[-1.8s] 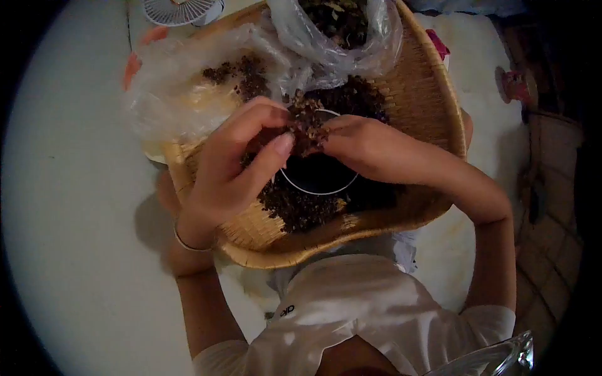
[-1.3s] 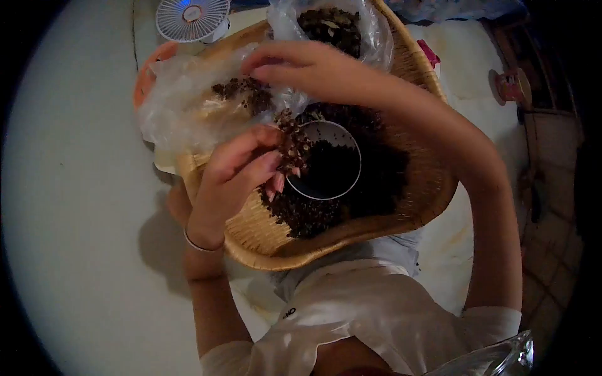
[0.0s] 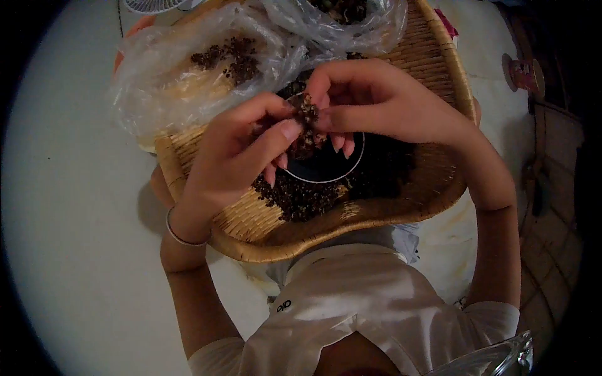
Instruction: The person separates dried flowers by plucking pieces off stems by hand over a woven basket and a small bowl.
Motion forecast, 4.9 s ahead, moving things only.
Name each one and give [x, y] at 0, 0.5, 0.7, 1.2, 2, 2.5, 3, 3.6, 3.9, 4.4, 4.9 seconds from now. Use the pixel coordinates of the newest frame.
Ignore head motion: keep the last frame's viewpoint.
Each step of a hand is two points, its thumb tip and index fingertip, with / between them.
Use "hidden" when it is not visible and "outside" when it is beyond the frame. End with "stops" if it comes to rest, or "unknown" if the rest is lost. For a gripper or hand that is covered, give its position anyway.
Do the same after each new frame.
dried brown flower cluster: [305, 125] [303, 125] [300, 123] [303, 121] [305, 124] [302, 116] [304, 119] [308, 126] [310, 132] [307, 133] [308, 138]
left hand: [296, 129]/[297, 124] [292, 128]/[285, 124] [292, 127]/[285, 121] [290, 124]/[282, 120] [291, 125]/[283, 126] [295, 129]/[286, 125] [291, 130]/[285, 136] [297, 132]/[290, 140] [295, 135]/[289, 141] [297, 132]/[295, 141] [295, 132]/[297, 138]
right hand: [327, 124]/[318, 121] [314, 132]/[312, 123] [309, 130]/[311, 120] [316, 119]/[313, 115] [320, 118]/[306, 127] [319, 127]/[305, 127] [330, 111]/[319, 126] [330, 118]/[313, 127] [331, 124]/[312, 133] [333, 124]/[316, 133] [335, 116]/[317, 131]

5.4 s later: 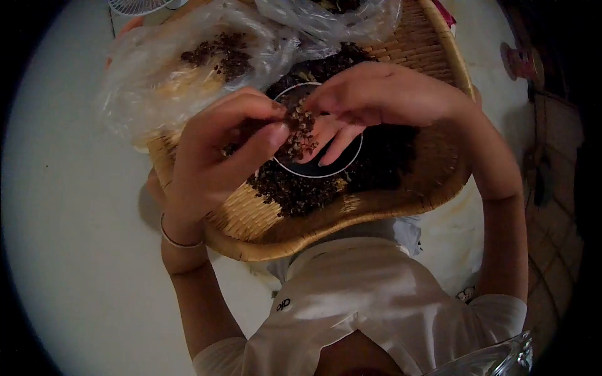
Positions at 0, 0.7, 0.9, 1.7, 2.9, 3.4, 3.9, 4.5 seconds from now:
dried brown flower cluster: [297, 133] [292, 134] [271, 146] [307, 164] [316, 152] [319, 154] [320, 152] [318, 146]
left hand: [277, 131]/[276, 124] [274, 139]/[272, 122] [267, 142]/[268, 128] [274, 155]/[291, 144] [283, 148]/[295, 131] [285, 151]/[301, 130] [283, 151]/[303, 129] [292, 144]/[304, 124]
right hand: [324, 97]/[305, 131] [322, 134]/[319, 133] [251, 77]/[238, 66] [347, 168]/[342, 149] [347, 158]/[344, 133] [345, 155]/[337, 134] [345, 145]/[336, 127] [337, 141]/[330, 127]

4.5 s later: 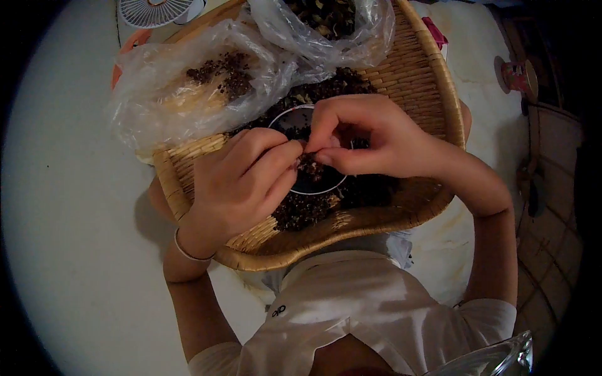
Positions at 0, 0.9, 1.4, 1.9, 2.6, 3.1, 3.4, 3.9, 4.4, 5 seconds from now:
dried brown flower cluster: [309, 167] [305, 165] [293, 165] [271, 151] [218, 149] [198, 143] [198, 135] [253, 156] [266, 135] [281, 132]
left hand: [288, 164]/[298, 148] [288, 163]/[296, 146] [282, 161]/[294, 145] [269, 158]/[279, 139] [216, 163]/[226, 136] [195, 152]/[212, 128] [188, 150]/[206, 130] [250, 179]/[256, 166] [255, 136]/[256, 121] [270, 135]/[273, 123]
right hand: [326, 164]/[321, 151] [323, 159]/[312, 153] [334, 145]/[314, 147] [336, 120]/[317, 129] [252, 88]/[244, 93] [235, 84]/[231, 83] [231, 81]/[229, 81] [305, 153]/[304, 147] [304, 170]/[298, 138] [314, 159]/[313, 139]

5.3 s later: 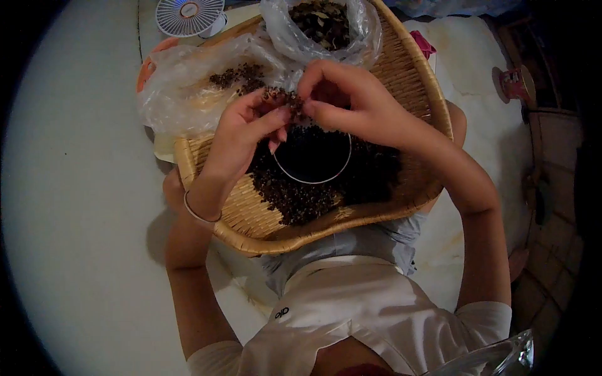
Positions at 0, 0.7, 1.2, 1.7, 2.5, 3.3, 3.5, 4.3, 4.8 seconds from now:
dried brown flower cluster: [287, 103] [286, 105] [285, 106] [284, 105] [286, 105] [288, 102] [292, 98] [296, 100] [298, 96]
left hand: [283, 110]/[287, 102] [288, 112]/[290, 104] [286, 113]/[289, 101] [286, 114]/[290, 104] [286, 113]/[288, 102] [290, 108]/[291, 99] [289, 106]/[281, 92] [304, 117]/[297, 96] [296, 114]/[295, 99]
right hand: [309, 111]/[309, 101] [309, 114]/[308, 103] [306, 114]/[304, 105] [306, 113]/[305, 104] [307, 114]/[303, 105] [309, 113]/[306, 102] [310, 112]/[311, 101] [314, 110]/[316, 100] [316, 101]/[315, 101]

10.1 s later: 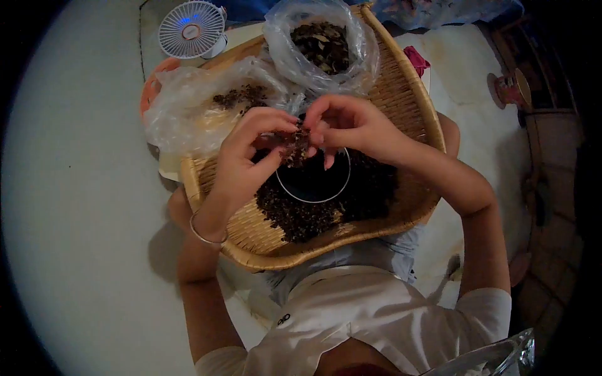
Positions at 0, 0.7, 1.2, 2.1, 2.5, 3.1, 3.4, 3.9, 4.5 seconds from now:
dried brown flower cluster: [294, 146] [300, 133] [296, 134] [283, 124] [249, 109] [251, 116] stops
left hand: [281, 147]/[292, 131] [292, 144]/[298, 103] [289, 144]/[295, 103] [278, 138]/[279, 97] [237, 108]/[234, 90] [233, 105]/[230, 96] [239, 105]/[239, 95] [274, 126]/[281, 117] [288, 134]/[294, 125]
right hand: [317, 137]/[307, 128] [321, 142]/[321, 122] [332, 123]/[329, 123] [342, 95]/[359, 129] [339, 80]/[355, 107] [362, 122]/[356, 112] [358, 120]/[353, 111] [352, 105]/[353, 99] [345, 97]/[338, 94]

